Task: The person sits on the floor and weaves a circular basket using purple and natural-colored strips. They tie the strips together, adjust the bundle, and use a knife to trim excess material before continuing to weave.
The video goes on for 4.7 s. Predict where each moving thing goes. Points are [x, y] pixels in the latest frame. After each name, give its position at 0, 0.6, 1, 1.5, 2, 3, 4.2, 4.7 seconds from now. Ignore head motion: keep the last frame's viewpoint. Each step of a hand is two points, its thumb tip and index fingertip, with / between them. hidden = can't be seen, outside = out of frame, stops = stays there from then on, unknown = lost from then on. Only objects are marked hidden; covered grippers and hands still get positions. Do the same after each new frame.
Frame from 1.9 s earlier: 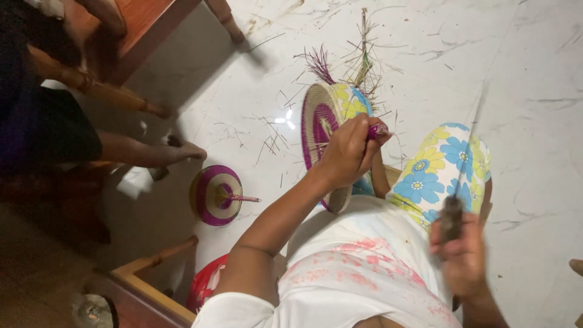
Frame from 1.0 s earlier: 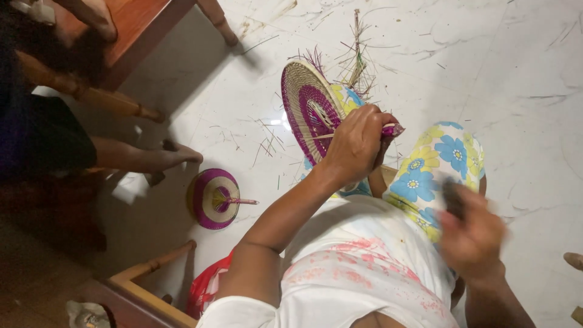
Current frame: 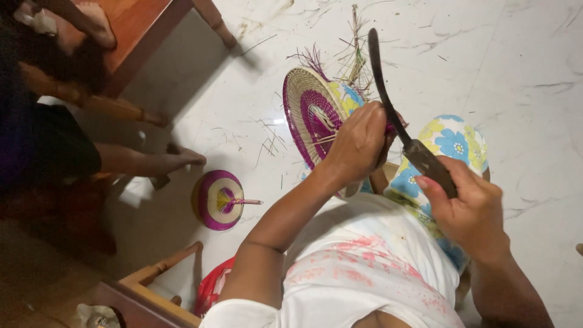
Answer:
purple and natural woven fan: [316, 122] [328, 125] [349, 153] [356, 151] [360, 152] [375, 156] [383, 156] [382, 155]
curved knife with dark handle: [401, 132] outside [485, 227] hidden hidden hidden hidden hidden
left hand: [392, 123]/[391, 123] [361, 120]/[375, 112] [349, 109]/[349, 105] [362, 117]/[362, 109] [368, 123]/[368, 118] [388, 134]/[385, 130] [398, 140]/[394, 135] [395, 140]/[391, 133]
right hand: [434, 184]/[450, 160] outside [482, 243]/[496, 242] [462, 238]/[471, 231] [473, 224]/[477, 218] [472, 226]/[475, 228] [474, 230]/[476, 234] [481, 241]/[483, 244]

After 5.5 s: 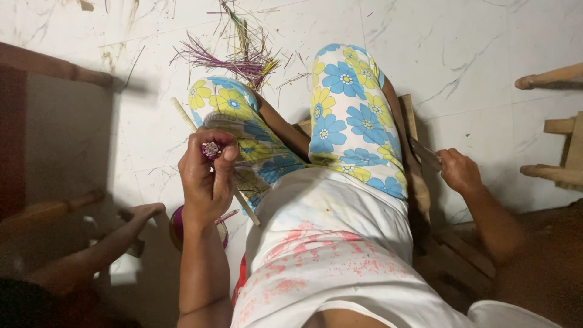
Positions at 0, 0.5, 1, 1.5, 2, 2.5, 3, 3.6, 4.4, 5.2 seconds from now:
purple and natural woven fan: [226, 168] [219, 169] [168, 190] [174, 188] [250, 168] [259, 162] [288, 114] [321, 144] [316, 141] [312, 142]
thin wooden needle: hidden [440, 152] [358, 123] [366, 124] [374, 85] [285, 100] [145, 123] [272, 103] hidden hidden
left hand: [227, 149]/[230, 138] [223, 152]/[226, 145] [166, 170]/[170, 158] [174, 171]/[179, 158] [195, 114]/[162, 67] [223, 109]/[246, 102] [172, 134]/[148, 99] [292, 97]/[284, 73] [269, 83]/[263, 70] [269, 81]/[260, 59]
right hand: [441, 160]/[438, 157] [453, 161]/[448, 161] [380, 140]/[376, 131] [368, 147]/[369, 129] [365, 121]/[366, 123] [255, 126]/[258, 103] [293, 46]/[312, 19] [319, 43]/[321, 39] [292, 80]/[275, 55] [294, 86]/[279, 62]

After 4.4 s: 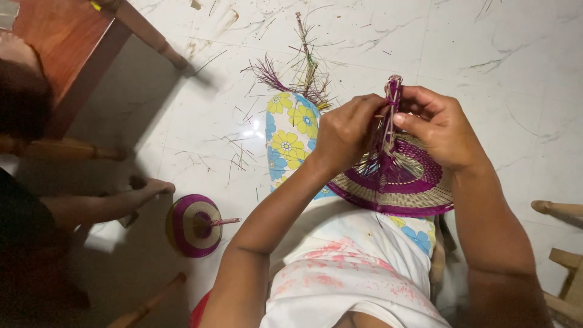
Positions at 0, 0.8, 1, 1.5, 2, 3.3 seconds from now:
left hand: [384, 111]/[384, 101] [380, 111]/[381, 93] [375, 108]/[377, 104] [357, 98]/[357, 95] [321, 74]/[313, 68] [393, 124]/[398, 110]
right hand: [395, 118]/[388, 95] [393, 122]/[388, 101] [395, 127]/[391, 107] [391, 131]/[385, 110] [397, 126]/[388, 112] [529, 76]/[538, 66]

